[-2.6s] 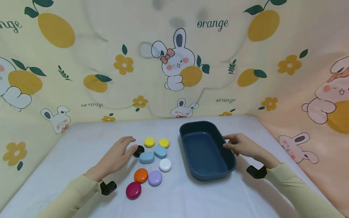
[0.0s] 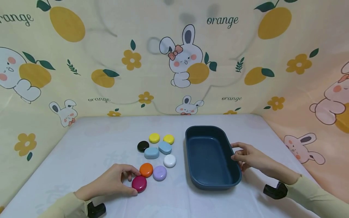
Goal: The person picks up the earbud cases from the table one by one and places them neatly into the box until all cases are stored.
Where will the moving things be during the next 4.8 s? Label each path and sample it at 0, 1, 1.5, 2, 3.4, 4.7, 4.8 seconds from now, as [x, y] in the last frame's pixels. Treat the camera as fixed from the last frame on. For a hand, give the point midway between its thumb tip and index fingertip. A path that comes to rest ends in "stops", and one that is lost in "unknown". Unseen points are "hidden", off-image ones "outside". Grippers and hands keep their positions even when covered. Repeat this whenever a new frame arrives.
magenta round earbud case: [139, 184] [163, 148] [187, 138] [191, 145] stops
left hand: [143, 183] [166, 150] [191, 138] [195, 135] [148, 157] [150, 169] [151, 169]

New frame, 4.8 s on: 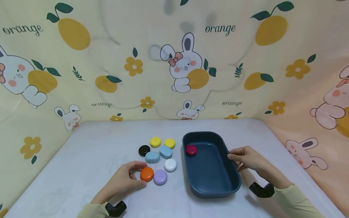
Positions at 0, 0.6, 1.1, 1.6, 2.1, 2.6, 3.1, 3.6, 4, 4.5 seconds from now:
orange round earbud case: [147, 174] [147, 174] [146, 174] [148, 163] [178, 146] [196, 138] [201, 147] stops
left hand: [151, 173] [152, 173] [151, 173] [154, 163] [183, 147] [200, 138] [204, 140] [196, 133] [171, 144] [163, 160]

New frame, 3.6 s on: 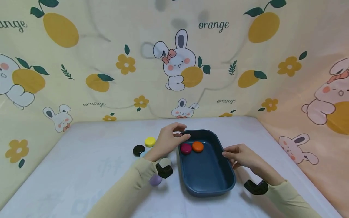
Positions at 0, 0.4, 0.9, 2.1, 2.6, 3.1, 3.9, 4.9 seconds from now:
lavender round earbud case: [155, 179] [155, 179] [155, 179] [155, 177] [155, 176] [155, 176] [178, 149] [190, 148]
left hand: [191, 131] [165, 143] [158, 160] [161, 175] [161, 176] [161, 175] [184, 150] [195, 147]

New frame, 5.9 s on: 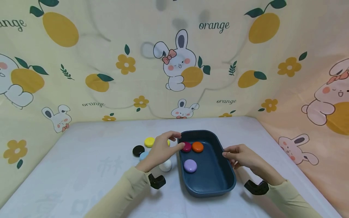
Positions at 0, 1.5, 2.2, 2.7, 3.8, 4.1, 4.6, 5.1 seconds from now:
black round earbud case: [139, 151] [139, 151] [138, 150] [138, 150] [139, 151] [139, 151] [138, 149] [146, 139]
left hand: [186, 139] [140, 144] [142, 147] [142, 149] [142, 150] [142, 150] [142, 149] [151, 140]

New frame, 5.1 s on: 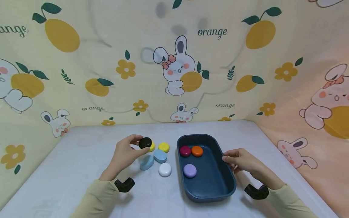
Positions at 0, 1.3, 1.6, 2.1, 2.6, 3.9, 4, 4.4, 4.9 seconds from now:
black round earbud case: [145, 143] [203, 154] [203, 157] [202, 164] stops
left hand: [150, 144] [208, 155] [208, 157] [208, 155] [208, 154] [168, 153] [164, 154] [156, 155] [150, 155]

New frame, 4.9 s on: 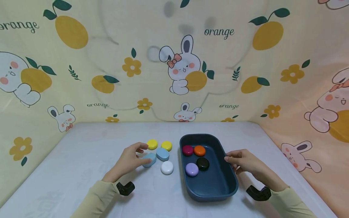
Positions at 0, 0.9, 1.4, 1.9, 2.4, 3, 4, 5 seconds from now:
light blue oval earbud case: [149, 160] [149, 159] [149, 158] [148, 154] [148, 153] [151, 151] [190, 150] [190, 158]
left hand: [153, 153] [155, 159] [154, 156] [153, 153] [153, 152] [156, 151] [196, 150] [188, 140]

